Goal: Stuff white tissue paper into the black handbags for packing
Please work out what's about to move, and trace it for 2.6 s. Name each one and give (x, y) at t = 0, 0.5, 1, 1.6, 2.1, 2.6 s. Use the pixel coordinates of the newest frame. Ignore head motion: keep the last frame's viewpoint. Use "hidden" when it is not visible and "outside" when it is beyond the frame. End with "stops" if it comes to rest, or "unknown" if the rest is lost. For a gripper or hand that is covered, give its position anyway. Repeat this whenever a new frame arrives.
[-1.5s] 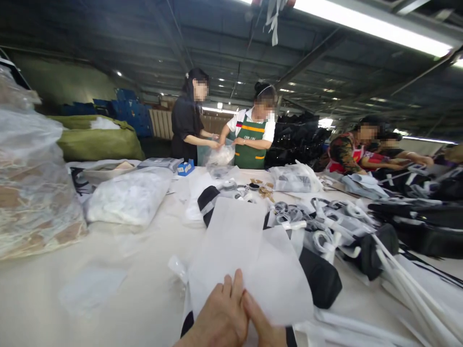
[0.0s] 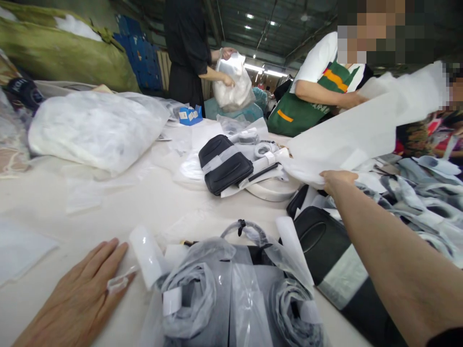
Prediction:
white tissue paper sheets: hidden (324, 142) (316, 141) (309, 165) (314, 155) (304, 161)

